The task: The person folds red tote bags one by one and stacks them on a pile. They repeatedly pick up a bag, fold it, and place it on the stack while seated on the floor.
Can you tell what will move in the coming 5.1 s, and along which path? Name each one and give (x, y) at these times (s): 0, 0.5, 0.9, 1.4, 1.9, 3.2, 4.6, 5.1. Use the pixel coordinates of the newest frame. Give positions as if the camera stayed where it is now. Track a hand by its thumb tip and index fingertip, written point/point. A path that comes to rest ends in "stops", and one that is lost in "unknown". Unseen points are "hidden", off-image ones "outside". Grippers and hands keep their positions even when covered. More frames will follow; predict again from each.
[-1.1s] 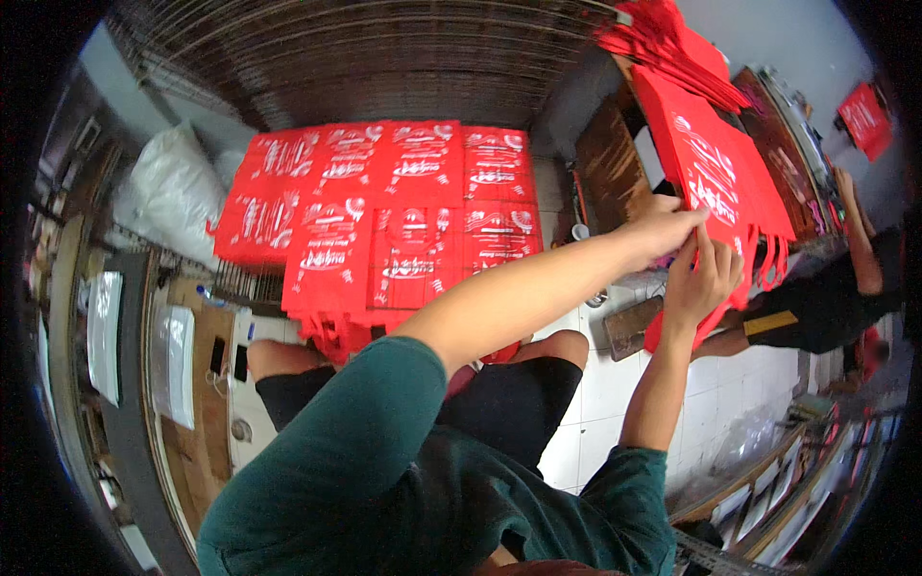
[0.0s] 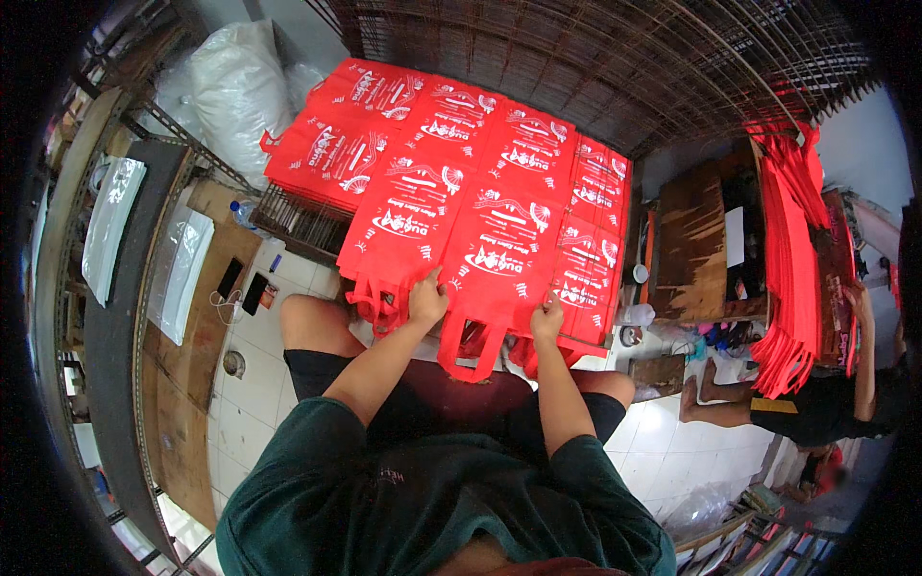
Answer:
red tote bag with white print: (795, 266) (795, 266) (795, 266) (795, 266) (806, 275) (612, 305) (597, 185) (598, 185)
left hand: (441, 287)/(438, 267) (442, 291)/(437, 272) (442, 290)/(438, 271) (429, 283)/(416, 259) (485, 283)/(481, 255) (622, 275)/(632, 257) (577, 226)/(564, 217) (569, 245)/(552, 210)
right hand: (540, 308)/(548, 291) (539, 310)/(547, 296) (537, 311)/(546, 297) (773, 347)/(787, 347) (809, 339)/(815, 331) (681, 366)/(671, 337) (620, 241)/(624, 227) (622, 241)/(628, 226)

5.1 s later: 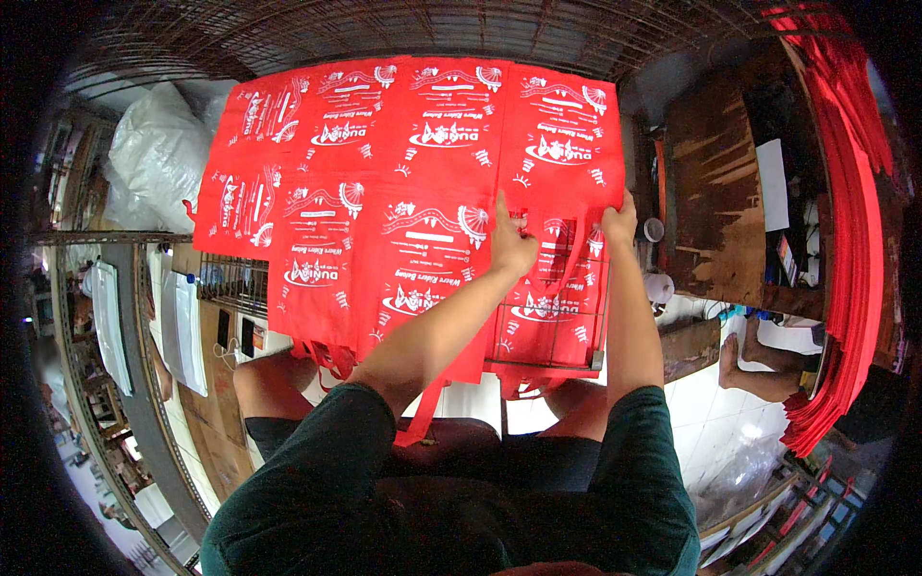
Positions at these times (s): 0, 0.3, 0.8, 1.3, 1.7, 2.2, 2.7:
red tote bag with white print: (425, 268) (425, 268) (431, 275) (431, 271) (435, 266) (435, 264) (410, 296)
left hand: (529, 238)/(496, 194) (525, 250)/(501, 206) (371, 355)/(354, 344) (371, 345)/(361, 336) (374, 342)/(366, 332) (376, 340)/(370, 332) (408, 422)/(403, 413)
right hand: (611, 210)/(618, 186) (619, 207)/(634, 196) (497, 344)/(506, 341) (486, 357)/(496, 351) (496, 350)/(502, 345) (500, 345)/(505, 343) (427, 429)/(436, 420)

